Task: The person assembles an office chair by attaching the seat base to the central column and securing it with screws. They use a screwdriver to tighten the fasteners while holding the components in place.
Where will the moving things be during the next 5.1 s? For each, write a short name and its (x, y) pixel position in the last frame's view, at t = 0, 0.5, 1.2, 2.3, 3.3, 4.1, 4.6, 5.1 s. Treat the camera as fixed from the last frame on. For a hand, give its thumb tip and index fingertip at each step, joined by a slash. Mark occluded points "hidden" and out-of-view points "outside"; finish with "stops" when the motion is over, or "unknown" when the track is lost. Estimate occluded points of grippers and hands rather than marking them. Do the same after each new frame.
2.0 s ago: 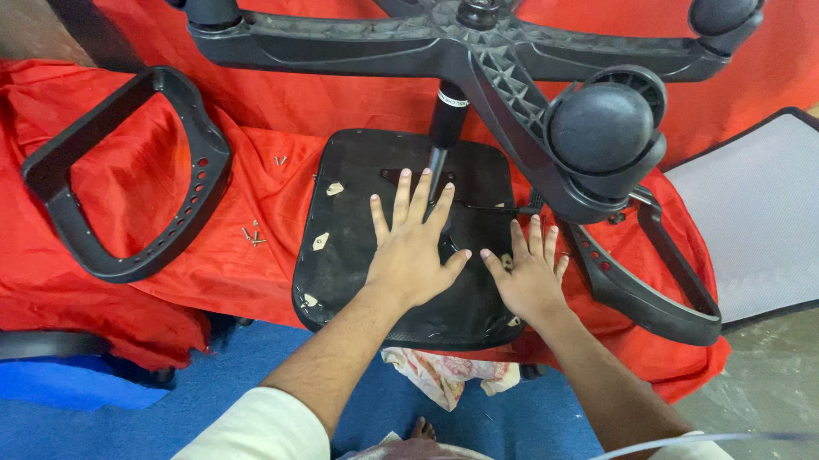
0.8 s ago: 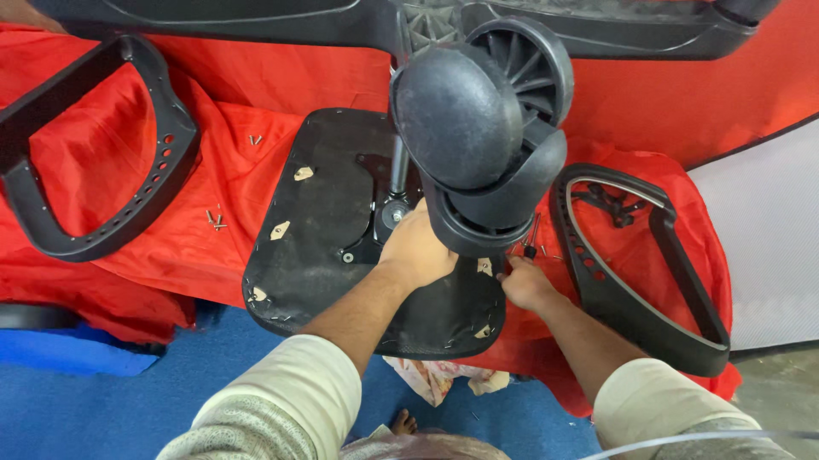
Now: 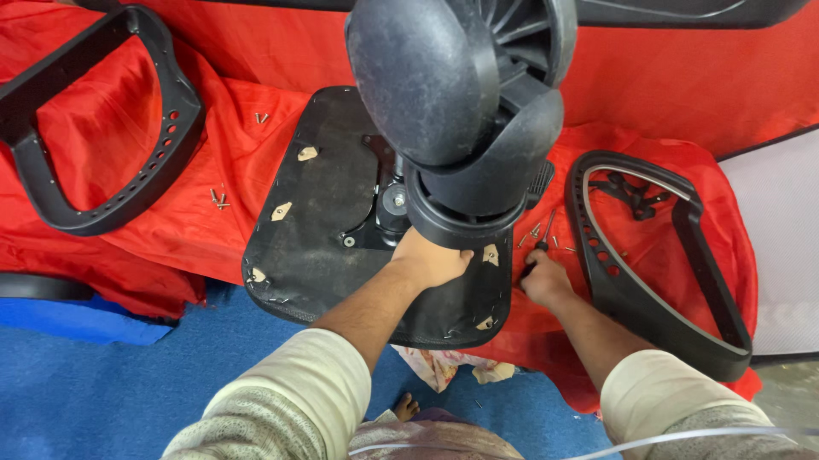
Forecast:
black-handled screwdriver: (541, 247) (551, 222) (559, 246) (532, 270) (494, 238) (528, 233) (484, 266) (463, 277)
black plastic loop armrest: (658, 262) (658, 262) (658, 262) (645, 245) (640, 241) (631, 271) (536, 319) (490, 338)
left hand: (469, 252)/(470, 237) (469, 251)/(467, 224) (516, 271)/(515, 226) (548, 284)/(522, 302) (499, 260)/(504, 253) (552, 242)/(535, 255) (511, 284)/(495, 293) (480, 310)/(463, 297)
right hand: (523, 281)/(528, 258) (557, 234)/(555, 224) (593, 222)/(598, 232) (585, 268)/(611, 249) (576, 268)/(602, 253) (559, 274)/(577, 265) (578, 274)/(554, 272) (560, 298)/(532, 288)

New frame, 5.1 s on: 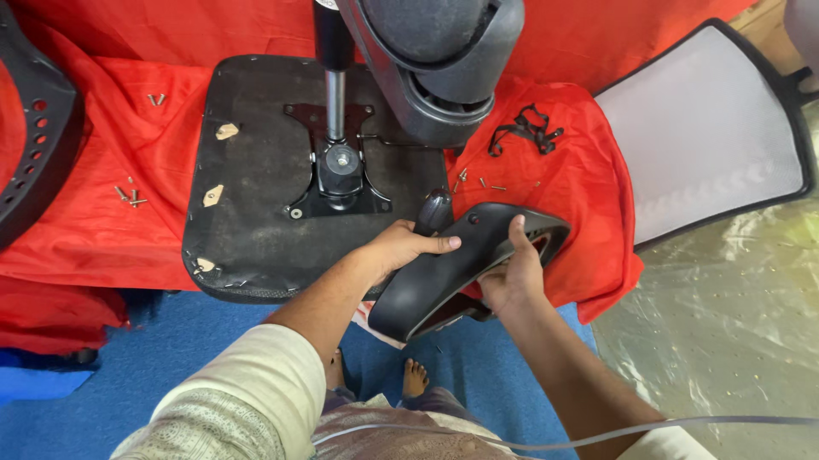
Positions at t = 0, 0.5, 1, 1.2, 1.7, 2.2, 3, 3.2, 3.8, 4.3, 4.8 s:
black-handled screwdriver: (431, 220) (406, 227) (414, 240) (403, 246) (332, 280) (349, 283) (416, 214) (416, 211) (416, 222) (374, 233) (339, 216)
black plastic loop armrest: (468, 268) (494, 268) (481, 311) (448, 324) (422, 330) (470, 309) (578, 200) (587, 190) (585, 191) stops
left hand: (455, 243)/(434, 241) (435, 239)/(432, 236) (447, 268)/(434, 264) (429, 278)/(421, 273) (356, 315)/(341, 306) (366, 316)/(361, 312) (435, 232)/(429, 232) (436, 229)/(431, 230) (424, 240)/(428, 240) (386, 254)/(391, 255) (356, 220)/(343, 225)
right hand: (521, 217)/(493, 218) (564, 220)/(520, 209) (543, 262)/(495, 257) (516, 277)/(471, 282) (485, 250)/(465, 261) (443, 247)/(447, 262) (525, 218)/(531, 214) (534, 208)/(540, 206) (535, 215)/(546, 208) (473, 173)/(479, 163) (393, 160)/(391, 149)

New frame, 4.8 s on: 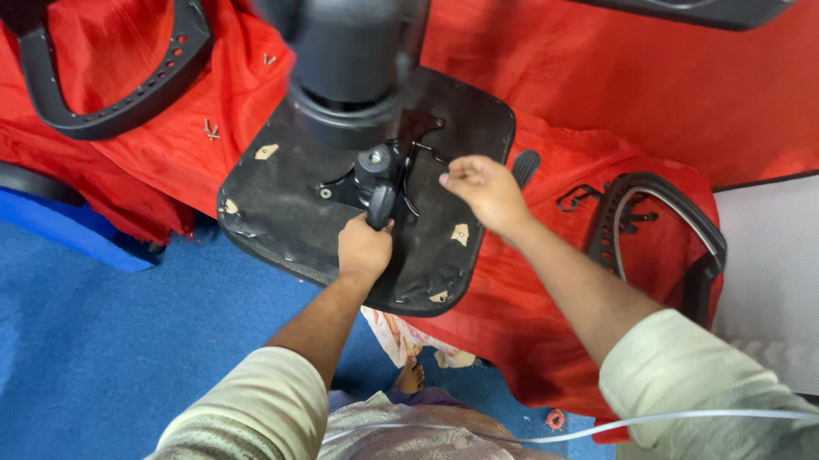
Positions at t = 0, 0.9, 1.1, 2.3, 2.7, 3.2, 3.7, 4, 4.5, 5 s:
black-handled screwdriver: (379, 211) (366, 221) (351, 211) (394, 247) (396, 284) (473, 330) (543, 324) (542, 319) (546, 303) (543, 295)
left hand: (391, 219)/(380, 221) (379, 237)/(373, 243) (376, 221)/(357, 241) (359, 156)/(356, 148) (400, 158)/(402, 145) (394, 174)/(379, 190) (461, 237)/(458, 234) (488, 246)/(489, 233) (488, 247)/(493, 234) (490, 248)/(495, 238)
right hand: (442, 178)/(448, 169) (466, 219)/(471, 216) (425, 216)/(432, 211) (395, 203)/(407, 196) (398, 228)/(403, 230) (478, 268)/(476, 276) (527, 267)/(529, 265) (519, 258)/(523, 258) (528, 249)/(529, 236) (518, 241)/(520, 241)

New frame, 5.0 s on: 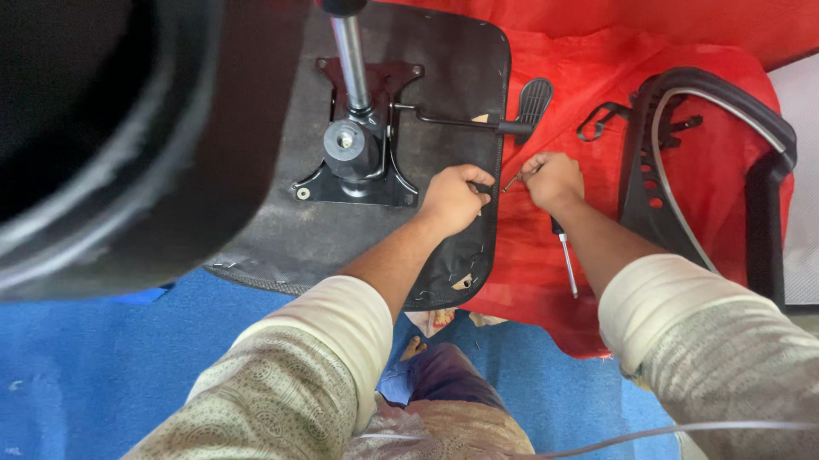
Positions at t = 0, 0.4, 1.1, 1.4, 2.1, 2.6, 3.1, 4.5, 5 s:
black-handled screwdriver: (561, 233) (532, 248) (485, 248) (477, 249) (470, 251) (471, 258) (466, 259) (470, 254) (469, 266)
left hand: (486, 199)/(490, 183) (474, 212)/(472, 196) (330, 207)/(344, 201) (292, 203)/(284, 182) (300, 199)/(295, 181) (296, 196)/(291, 183) (291, 187)/(289, 178) (288, 185)/(277, 159) (289, 188)/(288, 166)
right hand: (521, 175)/(524, 174) (495, 182)/(494, 182) (428, 201)/(430, 180) (418, 199)/(415, 174) (419, 200)/(426, 180) (411, 207)/(421, 184) (407, 204)/(417, 181) stops

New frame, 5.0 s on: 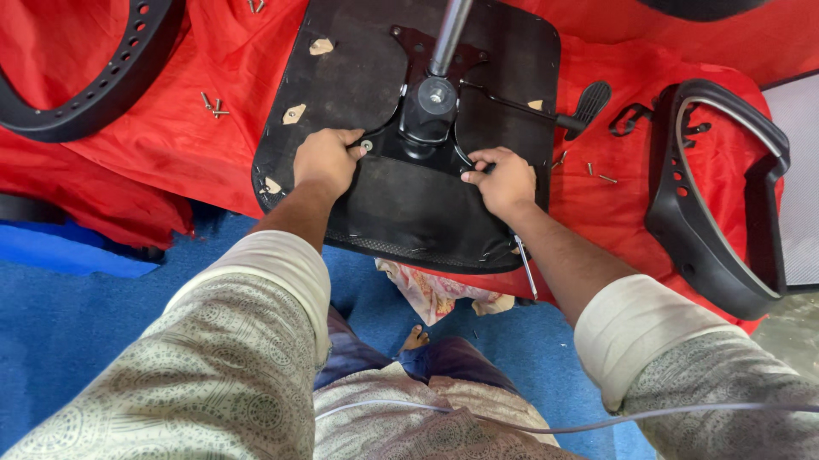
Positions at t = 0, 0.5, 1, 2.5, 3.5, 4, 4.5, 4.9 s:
black-handled screwdriver: (518, 240) (517, 239) (521, 241) (522, 228) (514, 210) (507, 164) (541, 125) (525, 219)
left hand: (362, 149)/(361, 129) (360, 146)/(356, 129) (363, 145)/(359, 138) (359, 146)/(361, 130) (345, 148)/(367, 141) (432, 163)/(447, 150) (434, 170)/(435, 158) (424, 173)/(424, 156)
right hand: (466, 181)/(472, 158) (464, 178)/(469, 157) (464, 179)/(469, 161) (477, 176)/(474, 159) (493, 156)/(500, 136) (530, 126)/(531, 109) (576, 79)/(585, 82) (484, 181)/(486, 151)

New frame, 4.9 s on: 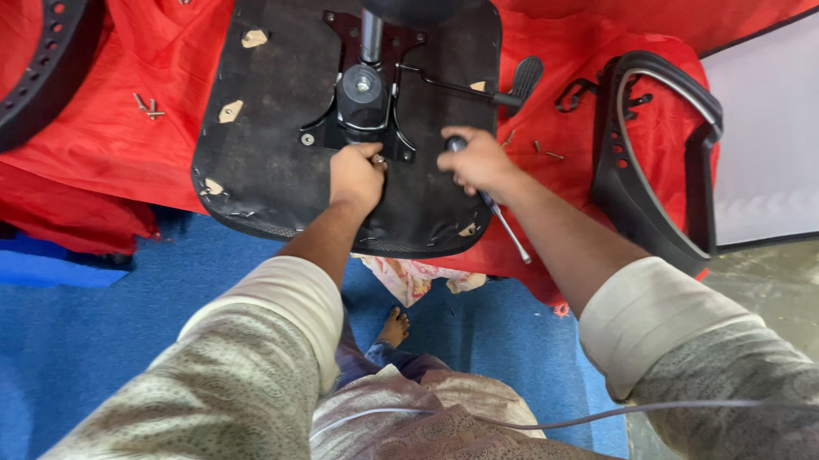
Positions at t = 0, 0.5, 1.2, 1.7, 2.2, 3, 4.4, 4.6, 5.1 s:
black-handled screwdriver: (486, 198) (433, 165) (434, 165) (460, 146) (454, 76) (444, 85) (405, 124) (403, 128) (399, 128)
small metal screw: (379, 160) (375, 162) (376, 160) (391, 145) (399, 151) (398, 157) stops
left hand: (382, 160)/(380, 142) (381, 165)/(378, 144) (383, 167)/(381, 147) (393, 152)/(394, 135) (397, 152)/(404, 142) (399, 155)/(403, 149) (393, 164)/(398, 155) (399, 169)/(398, 154) (392, 159)/(401, 154)
right hand: (442, 164)/(442, 133) (424, 183)/(412, 141) (430, 188)/(415, 148) (455, 93)/(454, 81) (464, 42)/(478, 10) (452, 61)/(466, 23) (409, 88)/(410, 71) (421, 95)/(420, 82) (404, 93)/(398, 85)

